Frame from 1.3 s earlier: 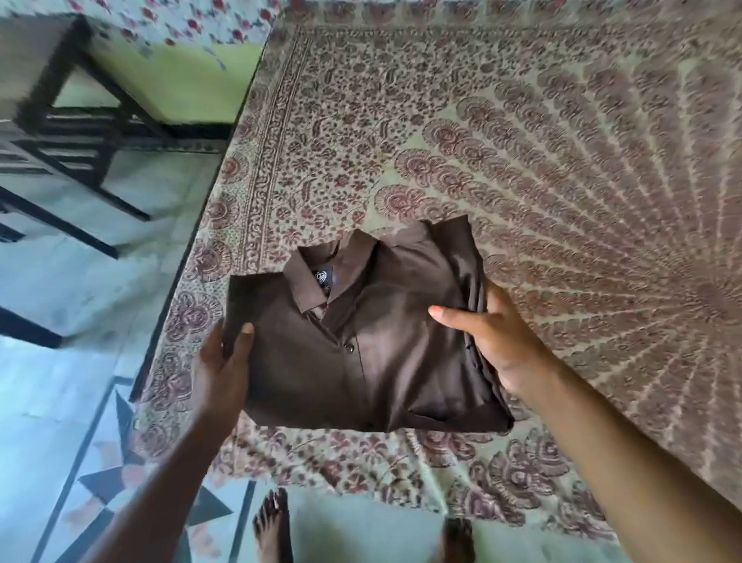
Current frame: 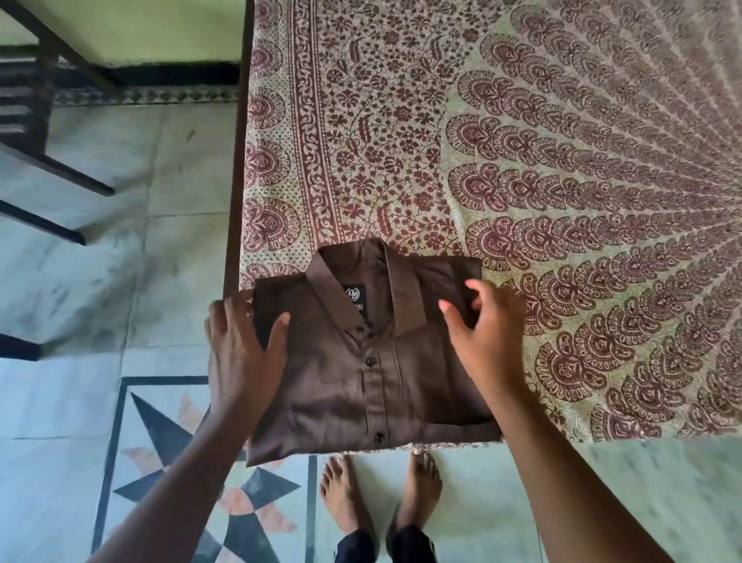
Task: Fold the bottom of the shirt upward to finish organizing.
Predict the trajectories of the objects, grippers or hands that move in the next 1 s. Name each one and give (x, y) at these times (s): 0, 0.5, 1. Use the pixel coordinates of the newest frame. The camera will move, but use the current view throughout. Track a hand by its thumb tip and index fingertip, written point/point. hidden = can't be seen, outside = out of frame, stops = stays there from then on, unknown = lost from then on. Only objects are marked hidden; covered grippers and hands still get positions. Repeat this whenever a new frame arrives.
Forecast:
left hand: (282, 318)/(253, 305) (261, 304)/(250, 288) (322, 348)/(300, 300)
right hand: (442, 307)/(465, 289) (458, 287)/(471, 274) (404, 321)/(455, 276)

